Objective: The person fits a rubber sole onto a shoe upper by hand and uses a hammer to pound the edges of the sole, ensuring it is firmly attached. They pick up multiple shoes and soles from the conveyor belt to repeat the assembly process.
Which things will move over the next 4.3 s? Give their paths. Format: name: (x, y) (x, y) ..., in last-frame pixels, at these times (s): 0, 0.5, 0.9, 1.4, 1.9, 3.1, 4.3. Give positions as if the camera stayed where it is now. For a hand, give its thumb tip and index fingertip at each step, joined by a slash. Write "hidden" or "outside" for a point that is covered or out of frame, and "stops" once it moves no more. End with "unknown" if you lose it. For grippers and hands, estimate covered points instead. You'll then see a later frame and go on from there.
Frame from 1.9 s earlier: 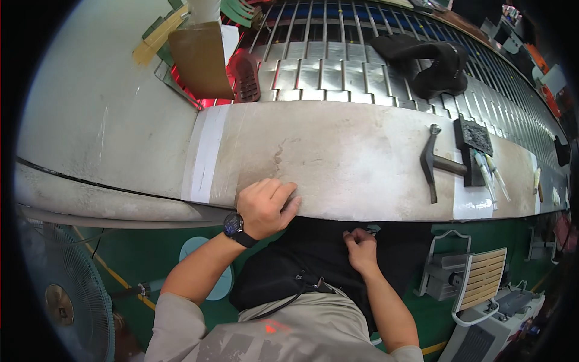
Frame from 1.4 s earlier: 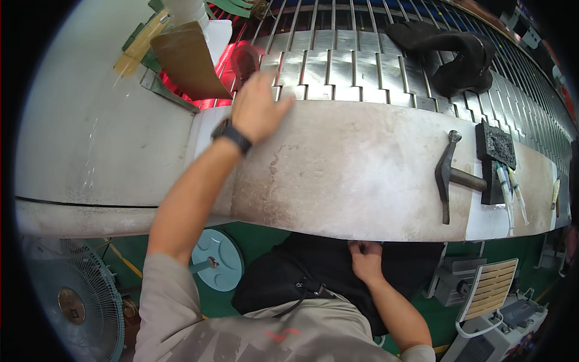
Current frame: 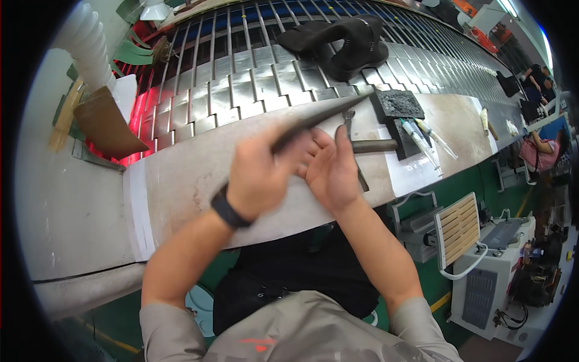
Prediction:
dark brown rubber sole: (317, 119) (302, 143) (299, 148) (305, 140) (325, 153) (320, 162) (296, 235)
brown suede moccasin upper on a green last: (163, 51) (163, 51) (163, 51) (171, 49) (246, 197) (243, 200) (228, 187)
left hand: (300, 129)/(304, 113) (198, 63)/(203, 60) (147, 67)/(153, 67) (147, 64)/(151, 63) (257, 258)/(267, 248) (257, 242)/(276, 230) (202, 149)/(207, 87)
right hand: (335, 129)/(300, 128) (316, 174)/(308, 165) (297, 196)/(297, 189) (303, 178)/(302, 173) (337, 150)/(330, 137) (378, 138)/(329, 141) (323, 218)/(309, 182)

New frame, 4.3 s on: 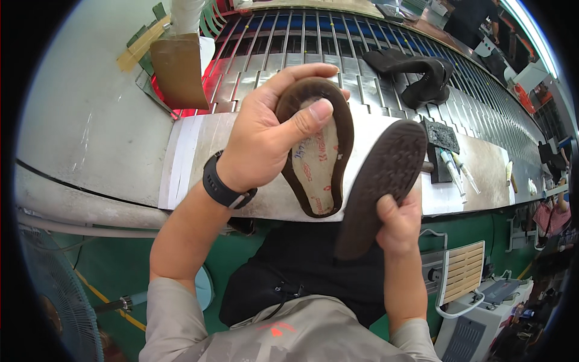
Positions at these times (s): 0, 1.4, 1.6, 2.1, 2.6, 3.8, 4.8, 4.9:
dark brown rubber sole: (380, 186) (338, 192) (337, 195) (331, 206) (369, 150) (374, 144) (280, 207) (270, 211)
brown suede moccasin upper on a green last: (315, 149) (328, 153) (330, 153) (325, 157) (333, 145) (340, 144) (285, 169) (277, 175)
left hand: (329, 105)/(330, 68) (353, 232)/(364, 119) (353, 181)/(365, 118) (348, 164)/(352, 139) (335, 49)/(376, 65) (337, 42)/(380, 62) (237, 170)/(276, 133) (224, 195)/(266, 140)
right hand: (382, 195)/(372, 169) (338, 208)/(325, 195) (341, 209)/(326, 192) (329, 219)/(318, 204) (385, 131)/(355, 129) (388, 132)/(365, 122) (312, 212)/(317, 205) (299, 215)/(307, 208)

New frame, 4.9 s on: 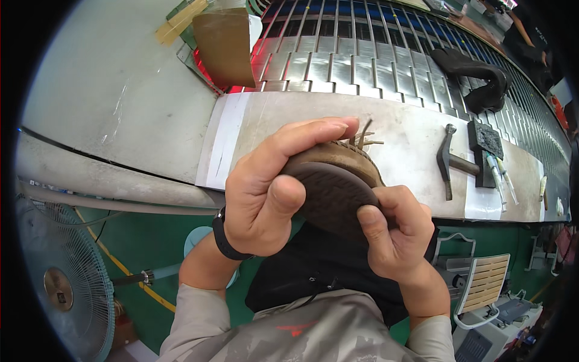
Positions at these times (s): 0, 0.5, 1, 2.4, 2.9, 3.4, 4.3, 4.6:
dark brown rubber sole: (330, 201) (319, 198) (304, 199) (345, 200) (352, 200) (404, 191) (405, 169) (408, 171)
brown suede moccasin upper on a green last: (339, 161) (341, 165) (331, 169) (353, 169) (357, 168) (383, 149) (385, 143) (389, 146)
left hand: (293, 181)/(333, 122) (298, 166)/(312, 139) (291, 167)/(282, 153) (331, 204)/(332, 177) (337, 187)/(332, 165) (398, 140)/(402, 85) (404, 220)/(407, 93) (411, 221)/(409, 96)
right hand: (355, 207)/(364, 199) (336, 203)/(350, 201) (315, 202)/(341, 205) (352, 200)/(365, 194) (371, 207)/(381, 194) (420, 190)/(454, 165) (375, 187)/(420, 148) (380, 192)/(422, 150)

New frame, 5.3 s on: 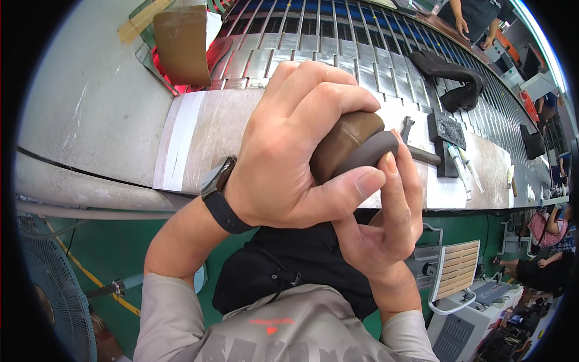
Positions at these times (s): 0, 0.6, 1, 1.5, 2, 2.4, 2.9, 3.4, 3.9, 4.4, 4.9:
dark brown rubber sole: (364, 163) (364, 125) (360, 120) (352, 126) (343, 126) (334, 128) (324, 125) stops
brown suede moccasin upper on a green last: (344, 140) (335, 128) (330, 131) (323, 135) (316, 137) (310, 137) stops
left hand: (377, 189)/(363, 95) (356, 27)/(366, 60) (351, 29)/(358, 61) (342, 35)/(337, 59) (345, 54)/(327, 52) (328, 65)/(311, 50) (309, 68)/(297, 59) (306, 69)/(293, 62) (307, 69)/(295, 64) (307, 70)/(292, 60) (307, 74)/(289, 58)
right hand: (329, 186)/(374, 149) (351, 128)/(375, 76) (343, 121)/(354, 77) (339, 130)/(337, 89) (333, 138)/(337, 98) (321, 155)/(327, 110) (319, 157)/(322, 115) (327, 160)/(330, 112) (325, 169)/(350, 104) (328, 166)/(348, 104) (325, 160)/(344, 106)

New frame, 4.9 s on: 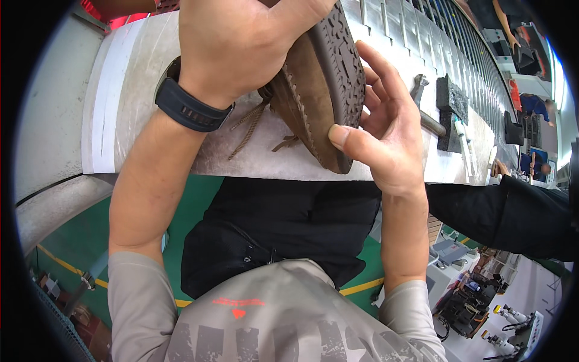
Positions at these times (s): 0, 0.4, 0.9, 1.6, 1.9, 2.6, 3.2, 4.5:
dark brown rubber sole: (344, 74) (340, 70) (349, 68) (333, 165) (345, 179) (268, 149) (272, 147) (298, 145)
brown suede moccasin upper on a green last: (304, 86) (301, 87) (280, 27) (333, 96) (361, 101) (263, 114) (266, 120) (307, 105)
left hand: outside outside (346, 72)/outside (350, 210)/(336, 31) (345, 206)/(347, 75) (239, 161)/(222, 115) (245, 151)/(247, 119) (313, 136)/(287, 109)
right hand: (335, 127)/(360, 46) (329, 116)/(343, 53) (324, 122)/(399, 46) (326, 172)/(396, 115) (325, 196)/(394, 136) (279, 155)/(291, 127) (290, 146)/(299, 129) (335, 128)/(355, 111)

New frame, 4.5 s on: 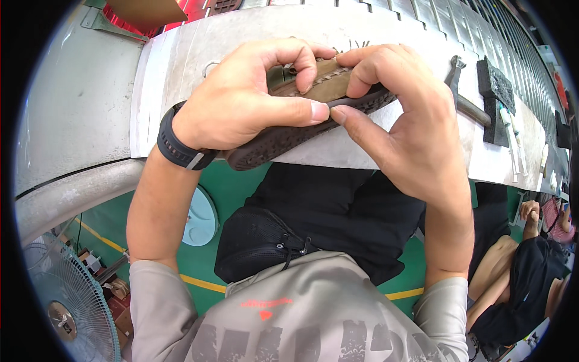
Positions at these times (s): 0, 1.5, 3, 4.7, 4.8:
dark brown rubber sole: (312, 125) (355, 122) (358, 125) (409, 106) (409, 104)
brown suede moccasin upper on a green last: (318, 86) (331, 103) (332, 110) (379, 111) (379, 108)
cobbler's hammer: (461, 103) (461, 103) (461, 103) (473, 43) (464, 38)
left hand: (325, 115)/(299, 91) (347, 127)/(330, 63) (346, 149)/(323, 60) (419, 106)/(398, 26) (418, 107)/(400, 27)
right hand: (354, 108)/(368, 87) (361, 36)/(374, 26) (418, 82)/(435, 41) (438, 10)/(430, 14) (430, 5)/(424, 12)

